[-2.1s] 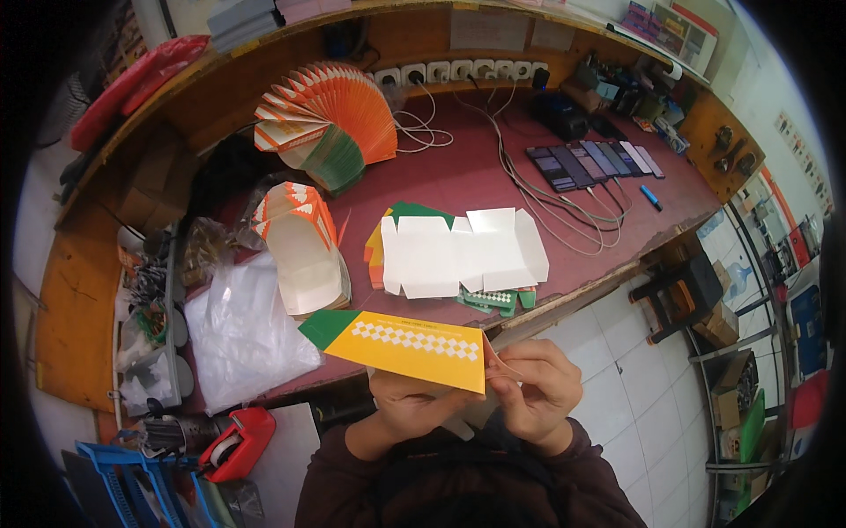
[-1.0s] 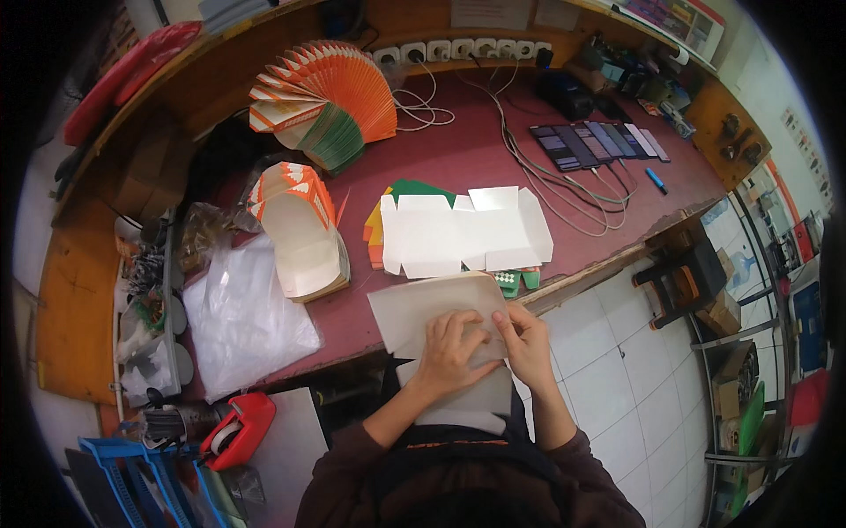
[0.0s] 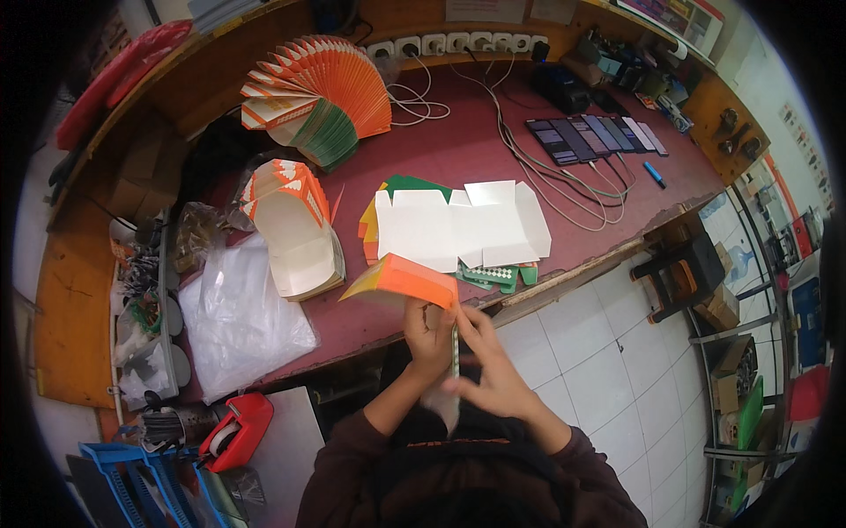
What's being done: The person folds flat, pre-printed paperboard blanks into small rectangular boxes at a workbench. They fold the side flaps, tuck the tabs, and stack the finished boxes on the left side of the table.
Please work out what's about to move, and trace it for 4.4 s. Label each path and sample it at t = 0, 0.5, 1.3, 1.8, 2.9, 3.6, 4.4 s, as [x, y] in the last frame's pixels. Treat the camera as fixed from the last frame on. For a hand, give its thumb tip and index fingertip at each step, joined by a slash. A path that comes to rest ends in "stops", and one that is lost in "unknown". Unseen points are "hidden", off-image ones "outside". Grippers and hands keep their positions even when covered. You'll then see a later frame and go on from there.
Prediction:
printed paperboard box blank: [423, 297] [418, 270] [400, 294] [414, 330] [445, 367] [447, 364] [421, 299]
left hand: [456, 302]/[435, 287] [477, 334]/[467, 337] [444, 333]/[449, 310] [489, 338]/[470, 311] [448, 323]/[445, 322] [452, 317]/[450, 312] [436, 317]/[431, 295]
right hand: [447, 366]/[455, 312] [491, 319]/[493, 318] [460, 366]/[463, 332] [484, 335]/[483, 311] [477, 303]/[479, 301] [468, 305]/[469, 307] [446, 344]/[439, 304]

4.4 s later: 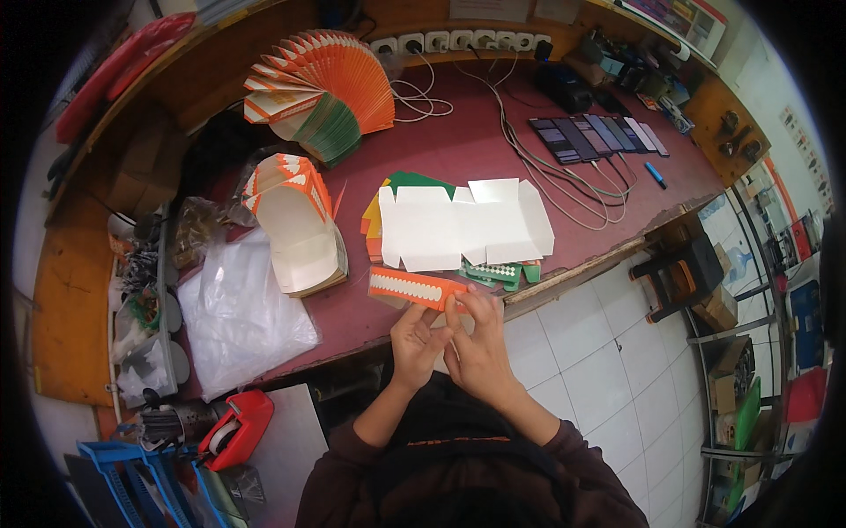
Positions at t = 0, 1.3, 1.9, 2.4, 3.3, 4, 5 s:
printed paperboard box blank: [426, 296] [414, 359] [417, 306] [419, 323] [414, 288] [448, 402] [298, 206]
left hand: [440, 314]/[436, 292] [457, 358]/[450, 335] [450, 306]/[446, 295] [466, 325]/[464, 308] [458, 341]/[455, 328] [454, 383]/[442, 366] [285, 240]/[282, 229]
right hand: [450, 341]/[445, 300] [484, 328]/[488, 327] [476, 320]/[479, 290] [490, 306]/[490, 302] [457, 339]/[464, 296] [477, 373]/[472, 358] [345, 217]/[357, 202]

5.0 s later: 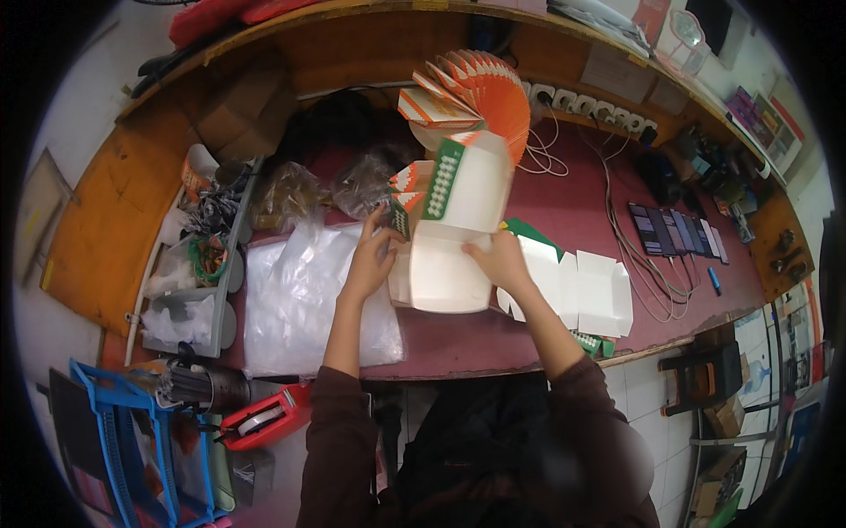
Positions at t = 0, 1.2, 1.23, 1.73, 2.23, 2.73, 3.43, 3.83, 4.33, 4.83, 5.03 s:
printed paperboard box blank: [456, 227] [446, 253] stops
printed paperboard box blank: [571, 288] [571, 288] [571, 288] [569, 284] [603, 294] [592, 358] [596, 329] [571, 361] [580, 346] [583, 334] [554, 344]
left hand: [397, 247]/[399, 235] [544, 340]/[550, 321] [542, 341]/[548, 321] [559, 330]/[559, 308] [600, 334]/[590, 327] [608, 399]/[615, 381] [567, 334]/[559, 320] [595, 395]/[593, 380] [596, 371]/[595, 369] [583, 374]/[577, 360] [575, 366]/[583, 348]
right hand: [467, 247]/[478, 236] [610, 319]/[627, 305] [611, 320]/[628, 305] [630, 288]/[625, 290] [617, 352]/[625, 345] [611, 386]/[620, 386] [597, 366]/[612, 354] [626, 360]/[607, 355] [615, 364]/[617, 362] [615, 362]/[615, 362] [606, 364]/[611, 358]

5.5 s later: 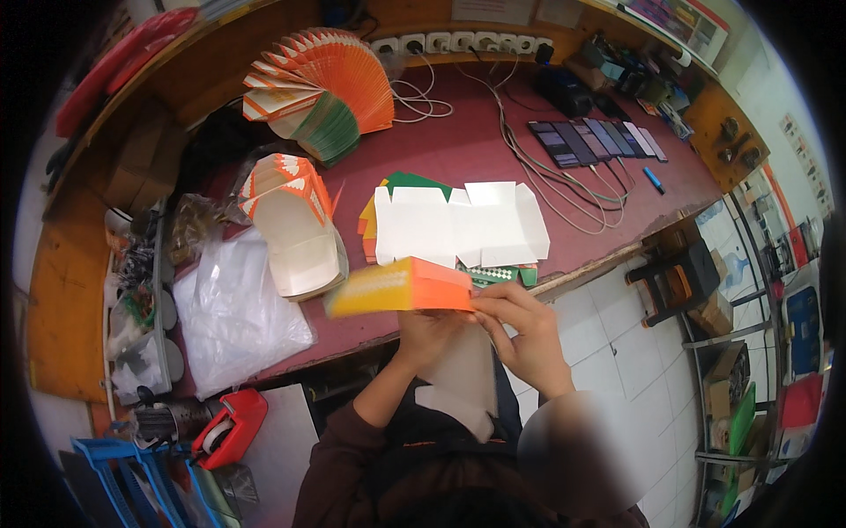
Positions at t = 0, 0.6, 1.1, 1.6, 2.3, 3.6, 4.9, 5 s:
printed paperboard box blank: [436, 310] [435, 258] [434, 260] [392, 335] [462, 298] [443, 337] [432, 337] [429, 335]
left hand: [470, 311]/[463, 289] [424, 269]/[426, 252] [493, 310]/[488, 303] [482, 320]/[483, 297] [488, 304]/[481, 284] [483, 329]/[478, 316] [473, 330]/[470, 313] [474, 326]/[473, 315]
right hand: [483, 319]/[474, 302] [491, 312]/[506, 286] [518, 302]/[526, 296] [503, 325]/[496, 306] [501, 310]/[507, 299] [490, 321]/[497, 315] [485, 333]/[488, 320] [489, 332]/[490, 321]

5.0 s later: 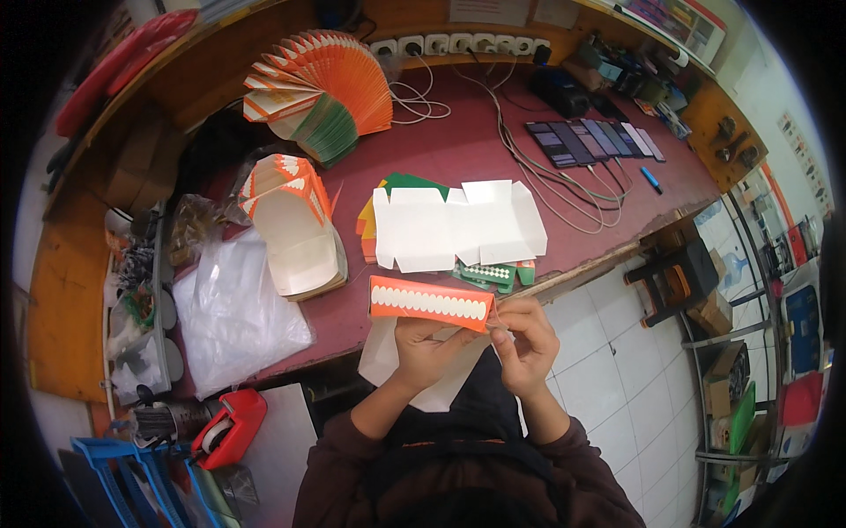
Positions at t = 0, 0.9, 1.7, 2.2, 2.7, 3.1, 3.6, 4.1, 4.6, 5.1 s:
printed paperboard box blank: [427, 333] [418, 304] [418, 337] [409, 328] [434, 305] [433, 289] [472, 282] [416, 322] [434, 358] [409, 338]
left hand: [471, 324]/[470, 313] [455, 295]/[446, 270] [466, 322]/[457, 300] [457, 319]/[447, 294] [464, 305]/[470, 287] [480, 334]/[480, 324] [462, 314]/[456, 304] [457, 303]/[453, 290] [474, 331]/[467, 303] [473, 316]/[471, 298]
right hand: [487, 330]/[487, 318] [499, 312]/[500, 304] [491, 299]/[492, 301] [474, 325]/[476, 308] [495, 298]/[502, 285] [489, 280]/[495, 284] [502, 275]/[520, 252] [486, 295]/[486, 287] [490, 300]/[489, 296] [482, 305]/[482, 305]

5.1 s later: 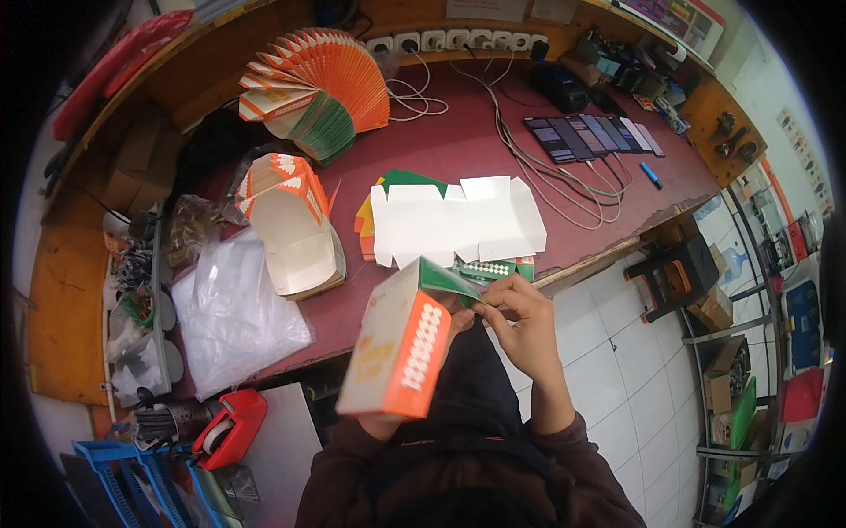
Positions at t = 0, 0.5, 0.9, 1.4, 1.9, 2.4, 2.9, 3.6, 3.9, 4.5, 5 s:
printed paperboard box blank: [407, 337] [394, 299] [422, 271] [450, 374] [456, 377] [399, 309] [302, 236] [299, 252] stops
printed paperboard box blank: [457, 222] [457, 222] [457, 222] [457, 222] [457, 222] [457, 222] [457, 222] [457, 222] [454, 215] [458, 215] [402, 274]
left hand: [472, 313]/[470, 295] [465, 322]/[463, 295] [464, 320]/[464, 314] [443, 343]/[430, 329] [459, 360]/[448, 368] [336, 308]/[340, 312] [282, 258]/[265, 233] [429, 276]/[424, 265] [455, 260]/[448, 248] [456, 255]/[454, 249] [476, 321]/[468, 290]
right hand: [481, 302]/[481, 302] [473, 306]/[476, 303] [469, 322]/[486, 284] [450, 353]/[471, 333] [507, 335]/[508, 345] [434, 333]/[433, 315] [336, 234]/[354, 205] [520, 241]/[547, 222] [536, 211]/[540, 215] [508, 265]/[514, 254] [478, 324]/[485, 296]

